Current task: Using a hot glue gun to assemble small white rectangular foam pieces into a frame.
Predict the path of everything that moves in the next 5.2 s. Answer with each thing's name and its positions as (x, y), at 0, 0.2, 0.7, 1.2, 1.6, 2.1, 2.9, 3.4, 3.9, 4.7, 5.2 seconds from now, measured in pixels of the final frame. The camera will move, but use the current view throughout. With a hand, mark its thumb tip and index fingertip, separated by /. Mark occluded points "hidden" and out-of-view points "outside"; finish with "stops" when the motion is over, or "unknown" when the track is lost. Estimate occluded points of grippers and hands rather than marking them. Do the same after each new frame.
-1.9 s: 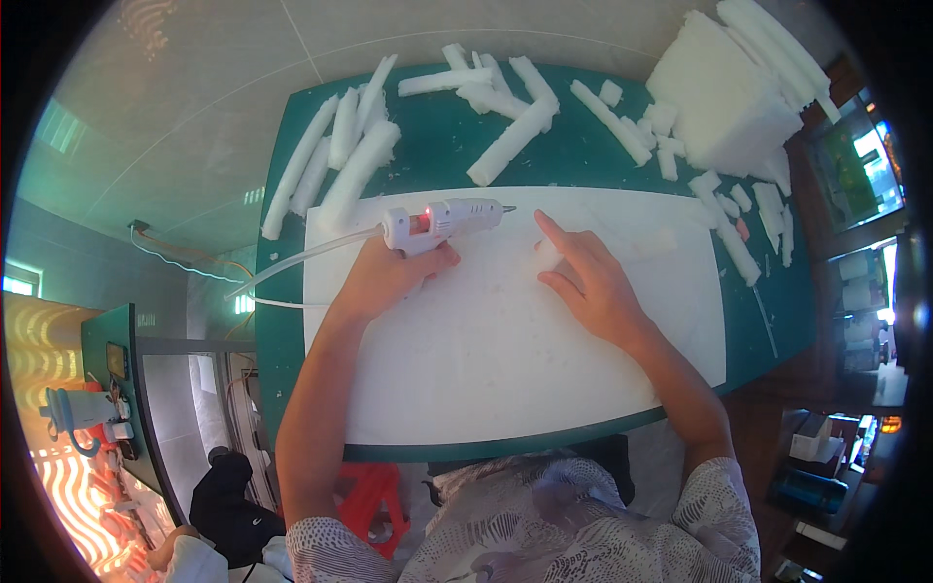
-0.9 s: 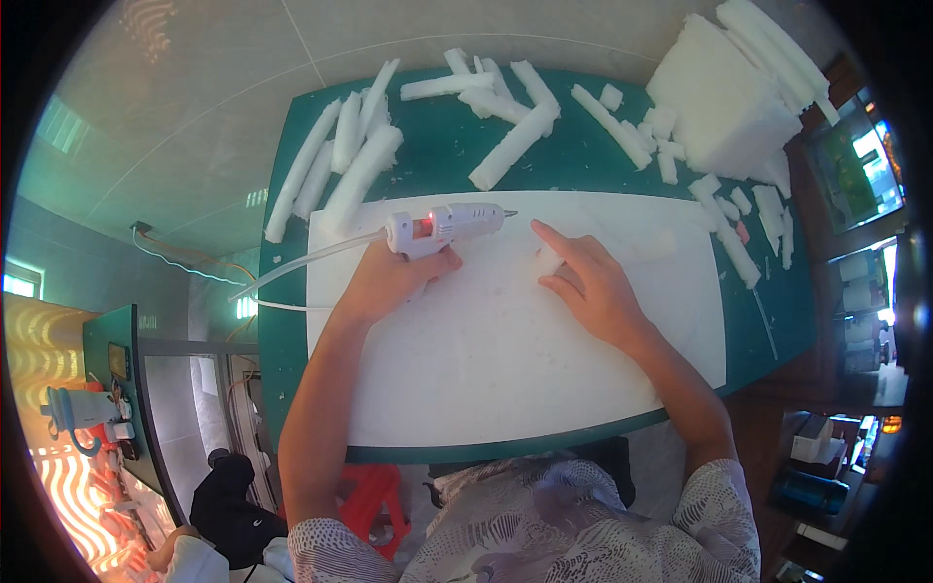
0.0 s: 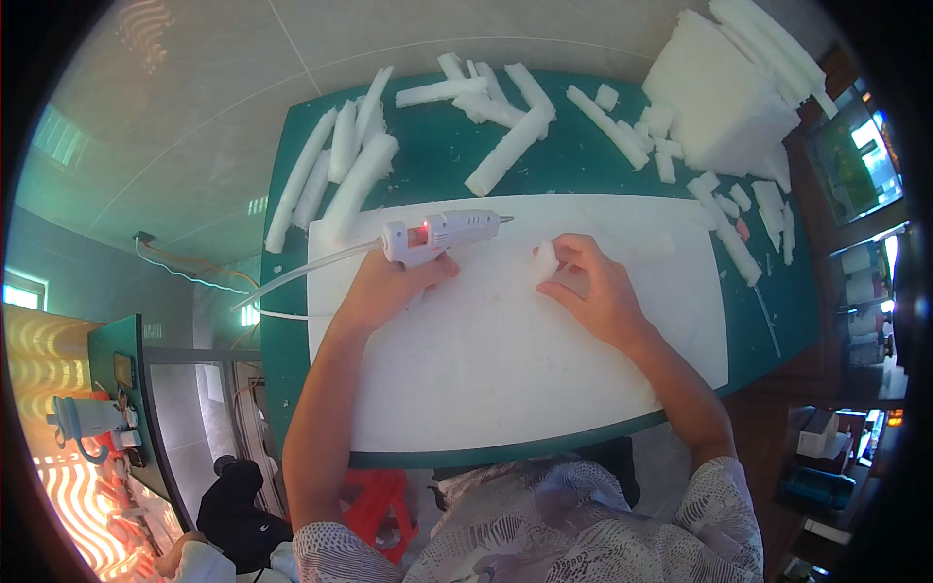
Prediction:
white hot glue gun: (439, 232) (438, 233) (439, 232) (438, 234) (437, 232) (436, 232) (425, 235) stops
U-shaped white foam assembly: (617, 258) (616, 258) (616, 259) (614, 259) (614, 259) (616, 258) (597, 270) (597, 270) (597, 270) (597, 270) (584, 264)
flat white foam strip: hidden hidden hidden hidden hidden hidden (691, 399) (719, 378) (695, 376) (664, 372) (664, 372)
left hand: (448, 269)/(447, 254) (448, 269)/(447, 256) (449, 267)/(446, 257) (447, 268)/(446, 256) (449, 269)/(444, 256) (447, 268)/(443, 254) (436, 270)/(438, 260) stops
right hand: (541, 289)/(554, 248) (542, 291)/(556, 255) (544, 294)/(552, 268) (541, 297)/(549, 274) (542, 297)/(547, 274) (544, 295)/(548, 258) (635, 296)/(643, 267) (850, 282)/(828, 313) (793, 290)/(782, 291) (650, 272)/(680, 232) (623, 263)/(639, 247)

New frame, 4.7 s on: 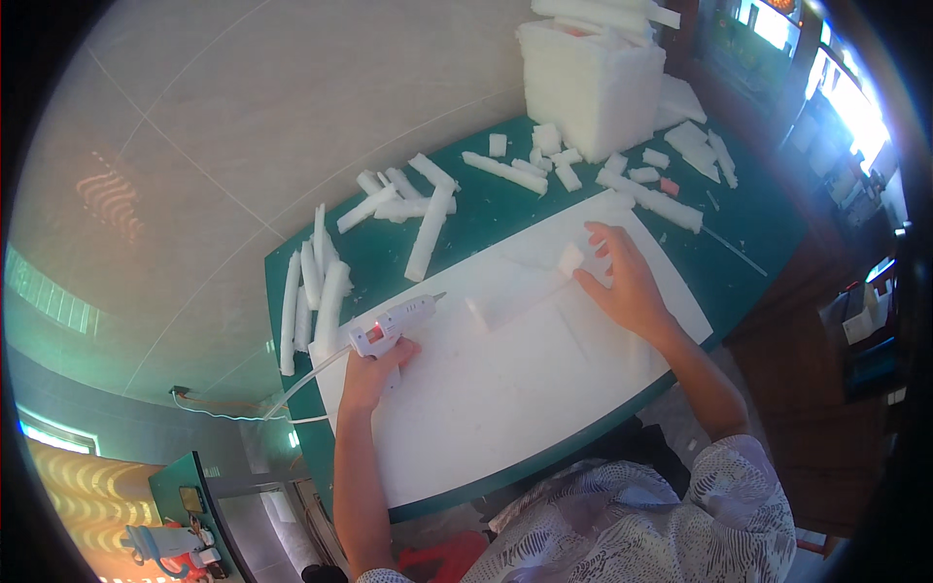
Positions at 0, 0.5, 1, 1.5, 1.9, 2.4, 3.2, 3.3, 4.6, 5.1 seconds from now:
white hot glue gun: (389, 324) (390, 324) (391, 325) (391, 324) (391, 324) (392, 324) (385, 327) (382, 327) (427, 365) (432, 369)
flat white foam strip: (636, 350) (636, 350) (636, 350) (636, 350) (636, 350) (636, 350) (635, 334) (634, 336) (552, 379) (553, 382)
left hand: (406, 349)/(404, 336) (407, 348)/(404, 337) (409, 349)/(405, 345) (408, 349)/(405, 341) (409, 349)/(405, 338) (410, 348)/(407, 341) (404, 350)/(404, 342) (403, 348)/(402, 340) (445, 391)/(448, 371) (449, 395)/(452, 382)
right hand: (581, 276)/(590, 229) (562, 279)/(570, 259) (565, 273)/(573, 272) (569, 271)/(578, 259) (570, 272)/(579, 255) (567, 273)/(580, 236) (655, 331)/(638, 318) (652, 330)/(637, 316) (554, 368)/(531, 363) (552, 372)/(529, 364)

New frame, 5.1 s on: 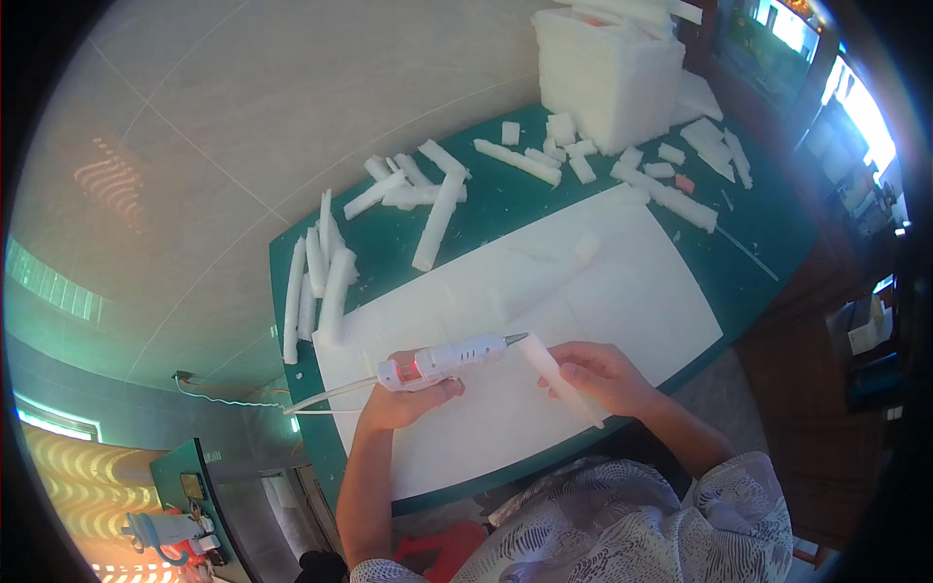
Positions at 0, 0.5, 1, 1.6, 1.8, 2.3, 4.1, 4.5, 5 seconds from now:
white hot glue gun: (437, 361) (437, 360) (433, 357) (470, 394) (471, 395) (420, 364) (413, 333) stops
flat white foam strip: (561, 380) (567, 374) (573, 368) (571, 322) (571, 320) (586, 319) (533, 267) stops
left hand: (454, 389)/(457, 376) (452, 388)/(453, 376) (449, 384)/(452, 363) (475, 423)/(482, 403) (475, 424)/(481, 406) (437, 397)/(446, 371) (426, 362)/(431, 343) (427, 362)/(431, 342) (427, 362)/(430, 331)

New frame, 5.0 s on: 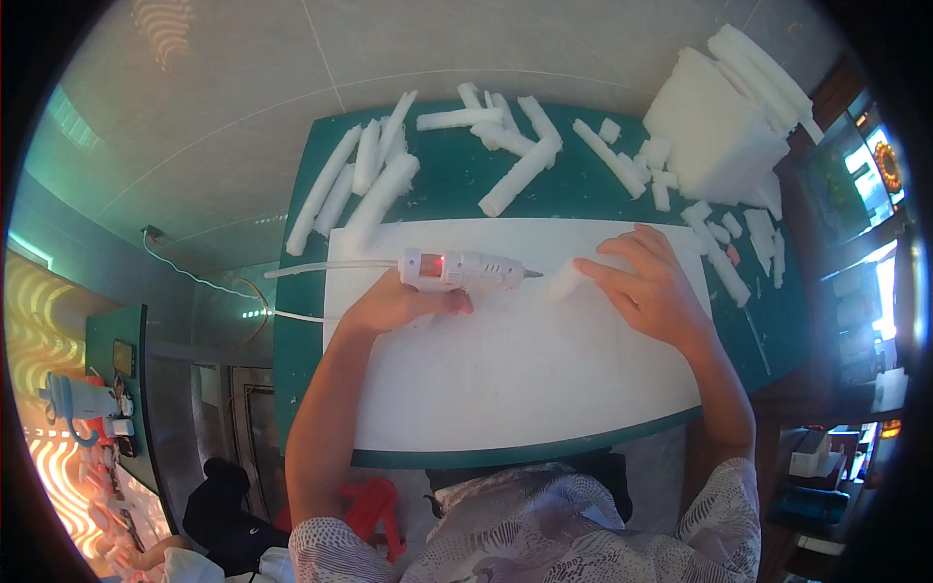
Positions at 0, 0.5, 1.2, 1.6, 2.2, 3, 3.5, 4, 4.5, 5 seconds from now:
white hot glue gun: (456, 270) (448, 251) (446, 250) (446, 252) (449, 252) stops
left hand: (458, 309)/(469, 279) (458, 288)/(464, 269) stops
right hand: (608, 281)/(583, 266) (607, 281)/(582, 267) (605, 281)/(581, 265) (600, 286)/(578, 266) (597, 288)/(570, 269) (610, 285)/(575, 269) (613, 280)/(579, 265) (610, 281)/(579, 265) (612, 260)/(596, 241) (608, 255)/(588, 242)

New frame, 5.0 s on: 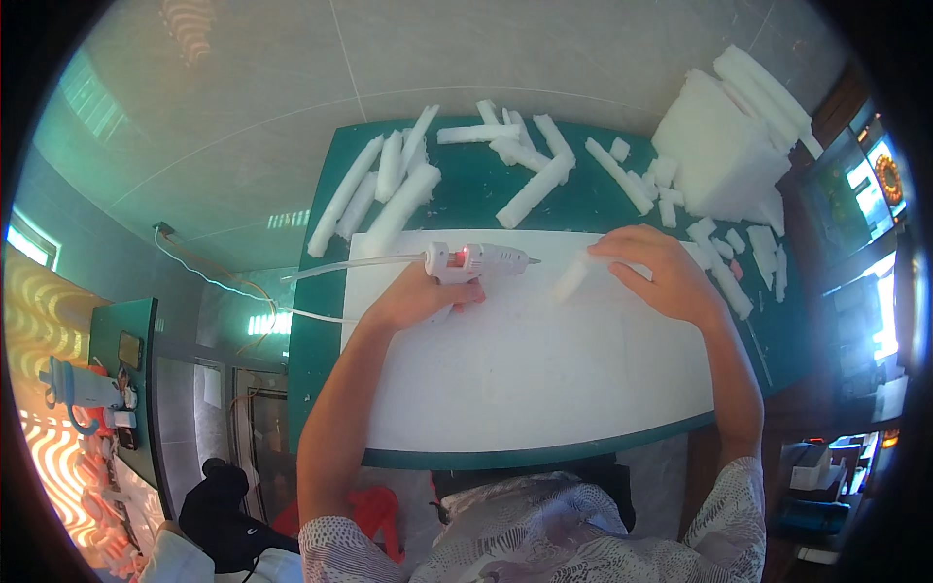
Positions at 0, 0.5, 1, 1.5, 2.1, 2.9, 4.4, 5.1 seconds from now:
white hot glue gun: (471, 261) (471, 260) (470, 261) (471, 262) (472, 263) (472, 264) (452, 264) (449, 265)
flat white foam strip: (631, 264) (630, 265) (630, 263) (625, 268) (615, 257) (605, 258) (589, 274) (600, 271)
left hand: (477, 295)/(477, 288) (477, 295)/(478, 289) (478, 295)/(476, 289) (477, 295)/(476, 290) (477, 297)/(477, 290) (477, 297)/(477, 289) (457, 296)/(459, 288) (452, 294)/(455, 287)
right hand: (618, 266)/(600, 254) (619, 272)/(597, 256) (622, 270)/(600, 255) (611, 274)/(585, 257) (602, 273)/(576, 265) (599, 279)/(571, 268) (587, 285)/(549, 270) (601, 282)/(567, 263)

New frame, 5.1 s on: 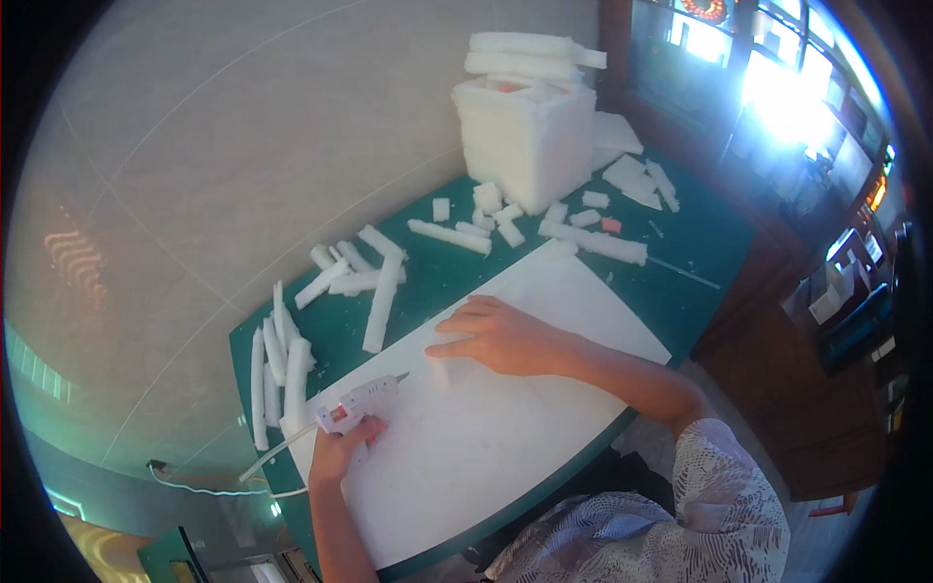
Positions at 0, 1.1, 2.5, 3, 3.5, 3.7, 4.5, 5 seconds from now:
U-shaped white foam assembly: (472, 372) (472, 372) (494, 349) (490, 355) (486, 364) (488, 363) (509, 310) (501, 318)
flat white foam strip: (464, 340) (457, 341) (488, 319) (482, 332) (486, 345) (488, 347) (534, 259) (515, 270)
right hand: (472, 347)/(431, 354) (465, 354)/(440, 345) (529, 329)/(518, 304) (527, 345)/(523, 309) (530, 362)/(506, 326) (531, 357)/(508, 322) (560, 325)/(562, 279) (547, 334)/(556, 295)

